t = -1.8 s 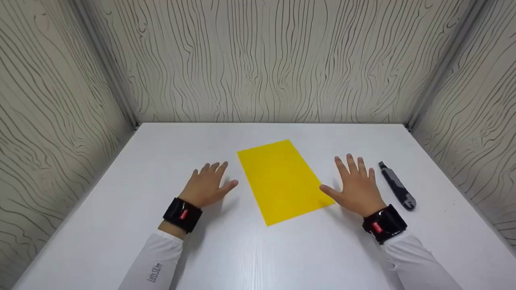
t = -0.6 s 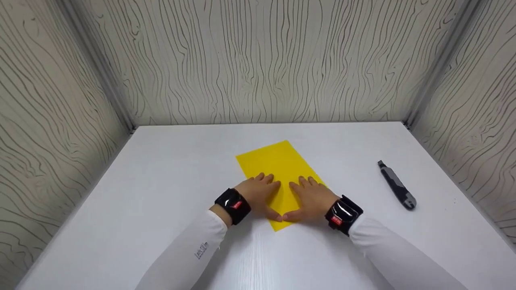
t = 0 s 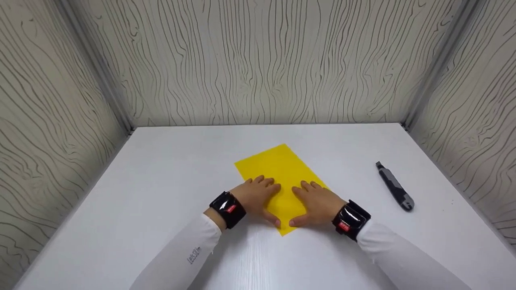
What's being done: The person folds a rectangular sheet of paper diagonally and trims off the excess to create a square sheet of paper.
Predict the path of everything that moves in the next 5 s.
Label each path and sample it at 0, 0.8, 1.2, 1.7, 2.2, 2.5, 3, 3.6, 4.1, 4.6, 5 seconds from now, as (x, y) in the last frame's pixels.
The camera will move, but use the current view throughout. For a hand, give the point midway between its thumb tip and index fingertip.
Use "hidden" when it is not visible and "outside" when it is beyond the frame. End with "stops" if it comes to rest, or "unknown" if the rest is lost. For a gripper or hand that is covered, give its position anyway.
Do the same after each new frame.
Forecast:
left hand: (288, 210) (278, 208) (270, 203) (270, 198) (270, 197) (269, 197) (277, 193) (285, 194) (295, 202) (296, 206) (296, 206)
right hand: (298, 211) (303, 211) (308, 210) (313, 198) (317, 193) (323, 198) (326, 201) (320, 199) (319, 201) (320, 199) (324, 200)

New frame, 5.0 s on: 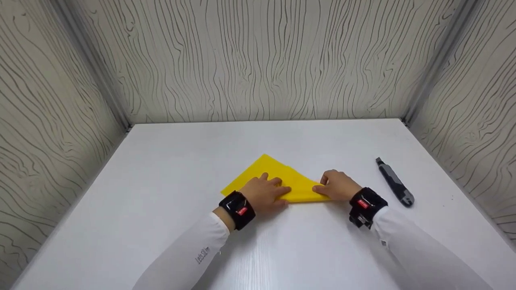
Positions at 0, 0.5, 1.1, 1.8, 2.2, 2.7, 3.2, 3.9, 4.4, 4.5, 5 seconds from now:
right hand: (324, 196) (322, 194) (326, 194) (346, 202) (342, 201) (318, 206) (312, 210) (312, 213) (317, 211) (318, 211) (314, 217)

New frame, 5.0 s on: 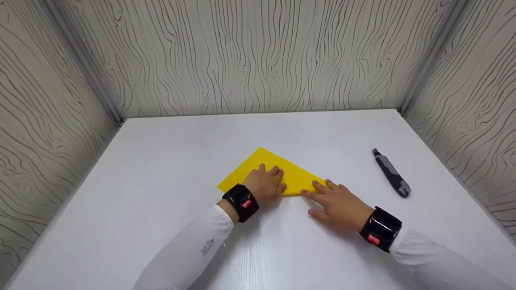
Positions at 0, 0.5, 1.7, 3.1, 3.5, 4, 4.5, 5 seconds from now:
right hand: (311, 209) (312, 206) (313, 210) (311, 205) (307, 196) (304, 194) (306, 192) (311, 191)

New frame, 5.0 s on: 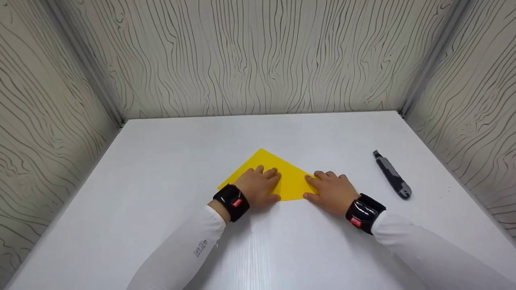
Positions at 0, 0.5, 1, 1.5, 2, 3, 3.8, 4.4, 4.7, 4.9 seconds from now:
yellow sheet of paper: (276, 180) (276, 180) (276, 180) (276, 180) (275, 180) (275, 180) (275, 180) (279, 177) (283, 178) (287, 181)
left hand: (287, 193) (279, 195) (273, 196) (270, 197) (266, 198) (259, 200) (256, 200) (265, 191) (281, 194) (286, 195)
right hand: (312, 193) (316, 193) (318, 193) (321, 192) (325, 192) (336, 190) (305, 197) (302, 202) (300, 207) (299, 209)

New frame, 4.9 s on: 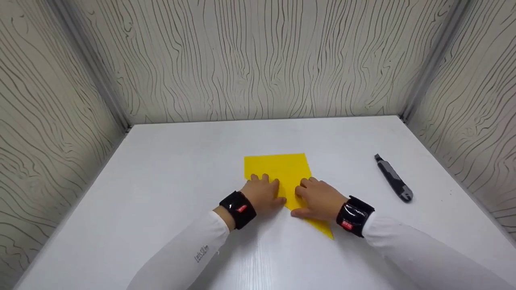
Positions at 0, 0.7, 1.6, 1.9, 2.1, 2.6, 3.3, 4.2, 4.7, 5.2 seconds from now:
yellow sheet of paper: (289, 184) (290, 186) (291, 187) (291, 186) (291, 184) (291, 185) (290, 177) (293, 167) (295, 168) (297, 170)
left hand: (288, 198) (290, 201) (272, 187) (264, 174) (258, 168) (262, 169) (271, 165) (268, 160) (266, 162) (265, 164)
right hand: (301, 212) (301, 197) (305, 195) (305, 194) (305, 193) (304, 193) (309, 184) (315, 163) stops

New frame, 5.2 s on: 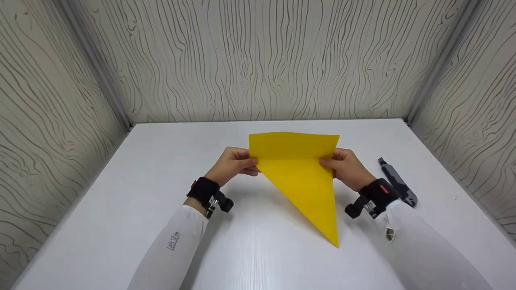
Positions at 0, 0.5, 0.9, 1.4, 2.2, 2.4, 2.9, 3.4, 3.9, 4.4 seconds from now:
yellow sheet of paper: (300, 172) (302, 175) (301, 178) (303, 179) (304, 187) (303, 187) (303, 189) (300, 191) (302, 195) (303, 201)
left hand: (267, 166) (268, 166) (273, 169) (275, 173) (265, 172) (269, 170) (275, 175) (273, 174) (276, 175) (278, 176)
right hand: (321, 164) (322, 164) (319, 167) (318, 167) (320, 173) (319, 174) (322, 176) (326, 178) (311, 174) (303, 186)

